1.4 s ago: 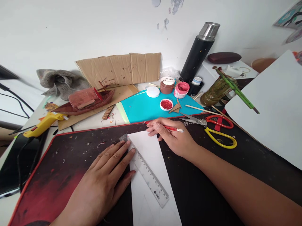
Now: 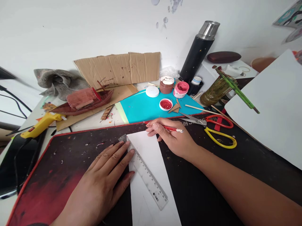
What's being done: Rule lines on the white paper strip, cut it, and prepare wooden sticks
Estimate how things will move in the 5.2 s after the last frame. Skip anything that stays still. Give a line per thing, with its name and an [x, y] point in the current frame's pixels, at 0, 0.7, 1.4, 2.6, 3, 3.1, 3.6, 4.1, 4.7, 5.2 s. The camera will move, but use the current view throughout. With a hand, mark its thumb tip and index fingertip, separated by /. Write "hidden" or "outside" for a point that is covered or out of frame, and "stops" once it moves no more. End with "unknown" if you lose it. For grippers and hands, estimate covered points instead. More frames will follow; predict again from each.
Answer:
red pencil: [166, 127] [165, 128] [165, 127] [153, 140] [153, 138] [153, 139] [155, 136] [147, 138] stops
right hand: [152, 124]/[147, 129] [152, 123]/[147, 129] [152, 124]/[147, 129] [143, 135]/[134, 146] [143, 132]/[136, 143] [144, 131]/[137, 143] [146, 127]/[141, 138] [138, 134]/[137, 139] stops

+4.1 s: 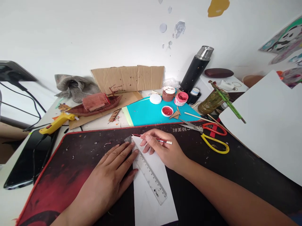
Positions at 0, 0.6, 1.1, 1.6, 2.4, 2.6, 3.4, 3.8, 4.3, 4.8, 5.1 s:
clear plastic ruler: [146, 170] [146, 170] [146, 170] [146, 170] [146, 170] [146, 170] [146, 170] [146, 170] [147, 175] [153, 182] [159, 193]
red pencil: [151, 139] [151, 139] [151, 139] [150, 139] [150, 141] [151, 141] [160, 146] [161, 146] [157, 138] [156, 135] [157, 135]
white paper strip: [151, 178] [151, 178] [151, 178] [151, 178] [151, 178] [151, 178] [151, 178] [151, 178] [151, 178] [155, 181] [156, 181]
left hand: [135, 170]/[140, 151] [136, 170]/[140, 151] [136, 170]/[141, 151] [135, 169]/[140, 151] [136, 169]/[140, 152] [136, 169]/[140, 151] [136, 169]/[140, 151] [136, 170]/[140, 151] [134, 169]/[139, 154] [144, 186]/[148, 166] [146, 188]/[154, 175]
right hand: [145, 135]/[142, 140] [145, 135]/[141, 141] [145, 134]/[141, 141] [143, 136]/[140, 141] [144, 136]/[141, 144] [145, 137]/[144, 147] [152, 135]/[150, 150] [153, 135]/[151, 151] [151, 133]/[146, 139] [152, 132]/[146, 136] [154, 131]/[145, 134]

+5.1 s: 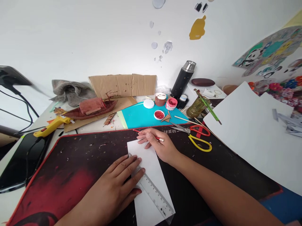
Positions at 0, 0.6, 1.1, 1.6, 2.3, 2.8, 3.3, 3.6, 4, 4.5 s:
clear plastic ruler: [151, 188] [147, 181] [144, 182] [146, 172] [139, 178] [140, 176] [140, 180] [136, 174] stops
white paper strip: [148, 179] [147, 175] [147, 175] [147, 165] [146, 167] [145, 168] [149, 168] stops
left hand: [138, 185]/[146, 172] [137, 178]/[142, 166] [137, 182]/[143, 165] [141, 178]/[145, 158] [132, 171]/[136, 158] [135, 171]/[139, 155] [138, 173]/[138, 158] [132, 168]/[136, 153] stops
right hand: [146, 132]/[139, 135] [150, 127]/[144, 132] [150, 127]/[143, 131] [149, 128]/[143, 131] [148, 129]/[141, 133] stops

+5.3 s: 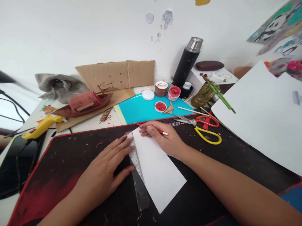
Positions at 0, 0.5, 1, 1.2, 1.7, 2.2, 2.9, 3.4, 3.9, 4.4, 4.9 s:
red pencil: [152, 129] [152, 129] [152, 129] [152, 129] [152, 130] [152, 129] [153, 130] [151, 136] stops
right hand: [146, 126]/[140, 130] [147, 127]/[140, 130] [146, 127]/[139, 129] [146, 127]/[139, 129] [146, 127]/[139, 129] [146, 127]/[139, 130] [146, 128]/[141, 131] [145, 131]/[142, 141] stops

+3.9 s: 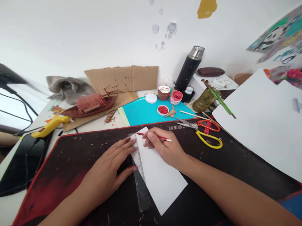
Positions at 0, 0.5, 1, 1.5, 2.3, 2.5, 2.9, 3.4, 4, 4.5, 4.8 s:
clear plastic ruler: [139, 171] [138, 171] [138, 171] [139, 171] [139, 171] [138, 171] [139, 171] [141, 173] [134, 171] [120, 179] [118, 182]
red pencil: [154, 137] [154, 137] [154, 137] [157, 142] [158, 143] [158, 142] [159, 132] [161, 129] [155, 132] [153, 135] [149, 138]
white paper strip: [155, 167] [155, 167] [155, 167] [155, 167] [155, 167] [155, 167] [155, 167] [153, 165] [147, 163] [140, 175] [139, 178]
left hand: [136, 167]/[138, 149] [136, 166]/[138, 149] [136, 166]/[138, 149] [136, 167]/[138, 149] [136, 166]/[138, 149] [136, 167]/[138, 149] [137, 168]/[139, 147] [142, 191]/[152, 176] [143, 181]/[150, 167] [129, 177]/[137, 177] [114, 162]/[124, 159]
right hand: [148, 132]/[144, 142] [148, 132]/[144, 141] [148, 132]/[145, 142] [149, 134]/[147, 148] [149, 135]/[148, 151] [151, 133]/[148, 148] [156, 124]/[148, 132] [157, 122]/[149, 129] [155, 125]/[145, 133] [152, 131]/[141, 136] [147, 137]/[137, 137]

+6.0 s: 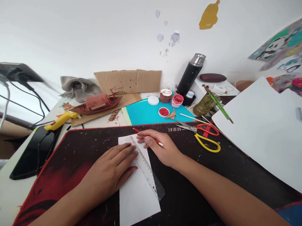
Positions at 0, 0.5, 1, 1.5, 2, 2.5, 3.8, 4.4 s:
left hand: [134, 166]/[139, 154] [132, 164]/[138, 154] [131, 162]/[138, 153] stops
right hand: [143, 136]/[136, 135] [144, 134]/[137, 135] [145, 134]/[137, 134] [145, 134]/[137, 134] [145, 133]/[137, 135] [145, 133]/[137, 135] [150, 127]/[144, 135] [150, 126]/[143, 135]

